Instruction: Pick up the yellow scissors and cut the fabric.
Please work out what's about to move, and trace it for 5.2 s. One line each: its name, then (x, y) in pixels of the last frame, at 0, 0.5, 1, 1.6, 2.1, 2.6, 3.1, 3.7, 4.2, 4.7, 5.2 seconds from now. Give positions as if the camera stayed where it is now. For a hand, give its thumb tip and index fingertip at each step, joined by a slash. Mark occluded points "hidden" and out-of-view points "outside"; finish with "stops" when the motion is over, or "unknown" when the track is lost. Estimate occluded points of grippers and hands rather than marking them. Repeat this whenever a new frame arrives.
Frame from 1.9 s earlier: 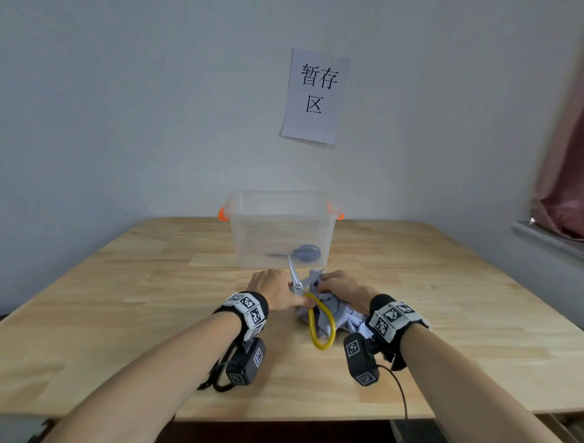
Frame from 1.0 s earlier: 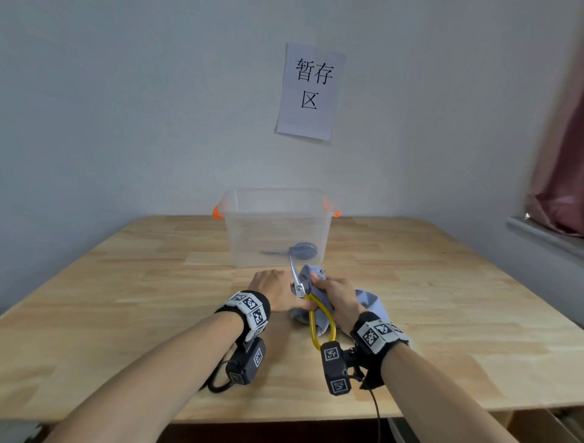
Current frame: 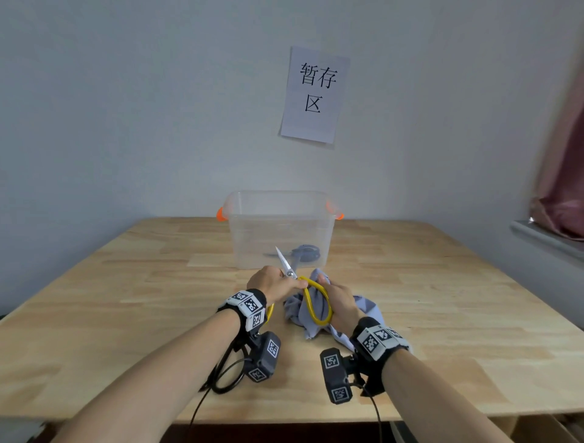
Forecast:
yellow-handled scissors: (299, 284) (300, 291) (294, 295) (295, 298) (299, 302) (297, 305) (299, 301) (306, 284) (298, 286) (295, 289) (299, 285)
light blue fabric: (321, 309) (324, 315) (352, 319) (320, 311) (325, 314) (323, 313) (320, 311) (320, 307) (314, 309) (316, 306) (315, 301)
left hand: (308, 280)/(286, 290) (316, 271)/(295, 292) (309, 284)/(299, 298) (302, 301)/(299, 299) (310, 308)/(302, 284) (310, 309)/(304, 282) (315, 294)/(306, 302) (299, 274)/(294, 291) (291, 277)/(287, 294) (283, 285)/(284, 285) (286, 283)/(285, 285)
right hand: (318, 276)/(311, 287) (318, 284)/(306, 289) (309, 287)/(296, 296) (317, 270)/(306, 278) (313, 279)/(302, 275) (308, 277)/(306, 279) (315, 272)/(312, 279) (317, 268)/(314, 277) (311, 270)/(309, 282) (317, 268)/(314, 282) (324, 261)/(318, 273)

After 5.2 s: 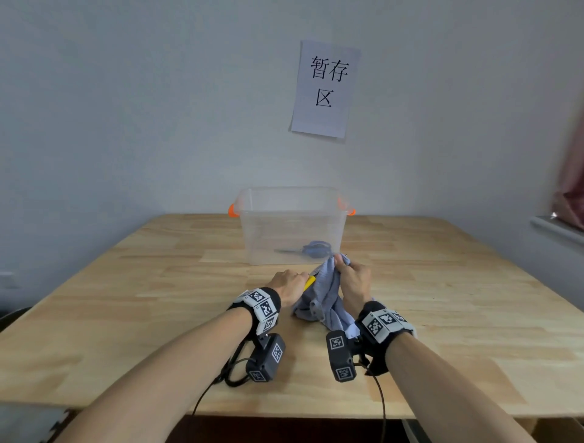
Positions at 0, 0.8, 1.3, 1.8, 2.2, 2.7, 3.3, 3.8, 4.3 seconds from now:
yellow-handled scissors: (310, 281) (303, 282) (306, 283) (300, 287) (285, 280) (299, 266) (306, 267) (310, 273) (316, 279)
left hand: (297, 279)/(297, 281) (294, 273)/(288, 290) (296, 278)/(295, 281) (292, 285)/(290, 282) (284, 273)/(273, 284) (294, 272)/(291, 263) (297, 293)/(311, 268) (316, 295)/(316, 291) (333, 284)/(310, 294)
right hand: (335, 257)/(329, 270) (322, 269)/(308, 273) (317, 265)/(313, 277) (329, 266)/(323, 272) (345, 264)/(338, 270) (322, 267)/(316, 274) (326, 267)/(320, 273) (333, 271)/(325, 273) (333, 269)/(322, 270)

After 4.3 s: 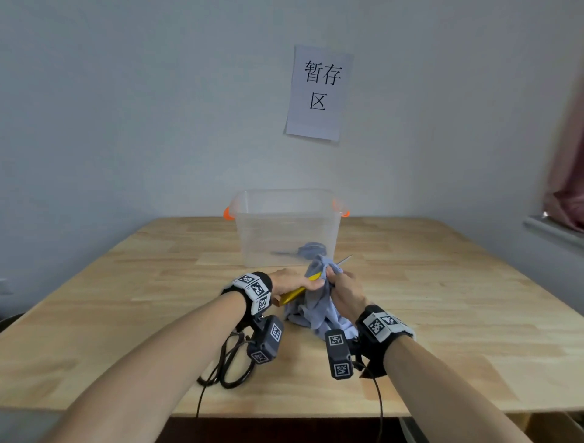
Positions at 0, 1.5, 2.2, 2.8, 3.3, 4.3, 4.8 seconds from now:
yellow-handled scissors: (310, 280) (308, 283) (308, 280) (301, 282) (295, 273) (306, 281) (306, 282)
left hand: (328, 284)/(305, 295) (315, 304)/(303, 299) (311, 299)/(302, 300) (300, 306)/(294, 301) (298, 297)/(288, 285) (307, 309)/(294, 281) (305, 314)/(291, 277)
right hand: (327, 270)/(317, 271) (329, 264)/(325, 266) (324, 262)/(321, 265) (332, 259)/(328, 263) (324, 272)/(318, 277) (320, 270)/(317, 275) (336, 266)/(334, 268)

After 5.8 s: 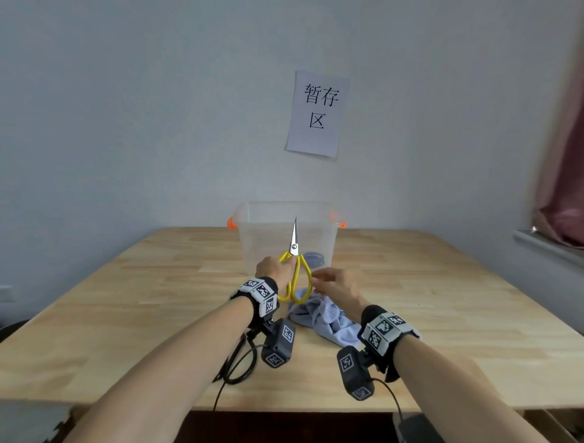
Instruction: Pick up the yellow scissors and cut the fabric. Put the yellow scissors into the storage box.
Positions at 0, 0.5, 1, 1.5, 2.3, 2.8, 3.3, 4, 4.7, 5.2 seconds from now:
yellow-handled scissors: (295, 260) (303, 260) (307, 254) (308, 259) (302, 208) (298, 179) (297, 186) (290, 218) (294, 247) (298, 260)
left hand: (295, 256)/(287, 275) (296, 263)/(298, 275) (295, 257)/(297, 267) (278, 238)/(288, 225) (274, 204)/(276, 206) (275, 176)/(275, 178) (276, 182)/(274, 187) (274, 216)/(273, 217) (274, 243)/(272, 242) unknown
right hand: (311, 280)/(311, 278) (299, 282)/(310, 283) (306, 276)/(318, 267) (317, 269)/(328, 275) (314, 213)/(318, 211) (308, 186)/(311, 180) (306, 193)/(306, 183) (298, 226)/(298, 219) (306, 239)/(309, 237) unknown

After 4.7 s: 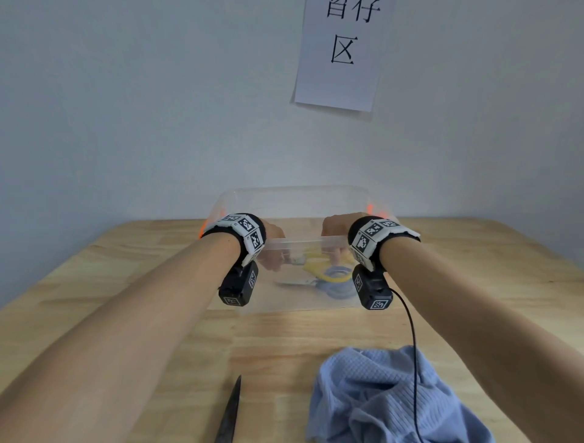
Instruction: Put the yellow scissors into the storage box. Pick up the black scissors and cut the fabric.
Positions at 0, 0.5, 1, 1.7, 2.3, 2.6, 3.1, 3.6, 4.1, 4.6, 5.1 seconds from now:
yellow-handled scissors: (312, 262) (324, 286) stops
light blue fabric: (390, 400) (390, 400) (390, 400) (390, 400) (390, 400) (390, 400) (390, 400) (406, 397) (373, 417) (364, 410) outside
black-handled scissors: (230, 417) (230, 417) (230, 417) (230, 417) (230, 417) (230, 417) (240, 408) (240, 409) (250, 375) (278, 344) (282, 347)

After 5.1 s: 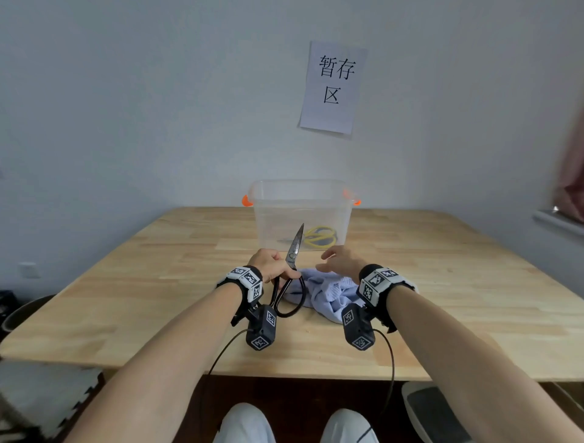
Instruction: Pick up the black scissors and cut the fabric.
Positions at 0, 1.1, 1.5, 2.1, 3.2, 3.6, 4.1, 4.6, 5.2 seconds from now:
light blue fabric: (327, 292) (331, 281) (324, 278) (322, 281) (322, 285) stops
black-handled scissors: (289, 272) (296, 259) (301, 250) (302, 251) (300, 258) (300, 262) (303, 257) stops
left hand: (299, 276)/(280, 264) (307, 264)/(289, 255) (306, 259)/(296, 248) (307, 259)/(299, 251) (307, 267)/(298, 258) (306, 271)/(299, 262) (306, 270)/(300, 255) stops
right hand: (320, 264)/(325, 260) (331, 237)/(330, 238) (312, 238)/(313, 244) (306, 240)/(304, 252) (306, 250)/(308, 254) (304, 254)/(307, 266) (305, 245)/(310, 260) (301, 247)/(300, 256) (307, 246)/(300, 255)

